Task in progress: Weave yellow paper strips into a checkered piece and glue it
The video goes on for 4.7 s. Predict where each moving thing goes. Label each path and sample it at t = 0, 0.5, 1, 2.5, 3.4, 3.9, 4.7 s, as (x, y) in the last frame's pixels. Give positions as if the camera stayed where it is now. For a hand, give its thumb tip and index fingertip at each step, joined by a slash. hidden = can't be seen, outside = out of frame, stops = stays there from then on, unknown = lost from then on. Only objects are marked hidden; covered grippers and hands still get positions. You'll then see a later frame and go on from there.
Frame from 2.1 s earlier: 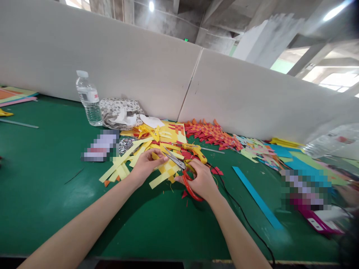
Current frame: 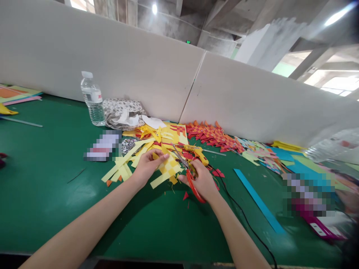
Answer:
right hand: (180, 175)/(187, 168) (178, 178)/(185, 174) (178, 177)/(185, 173) (176, 177)/(183, 172) (176, 177)/(188, 178) stops

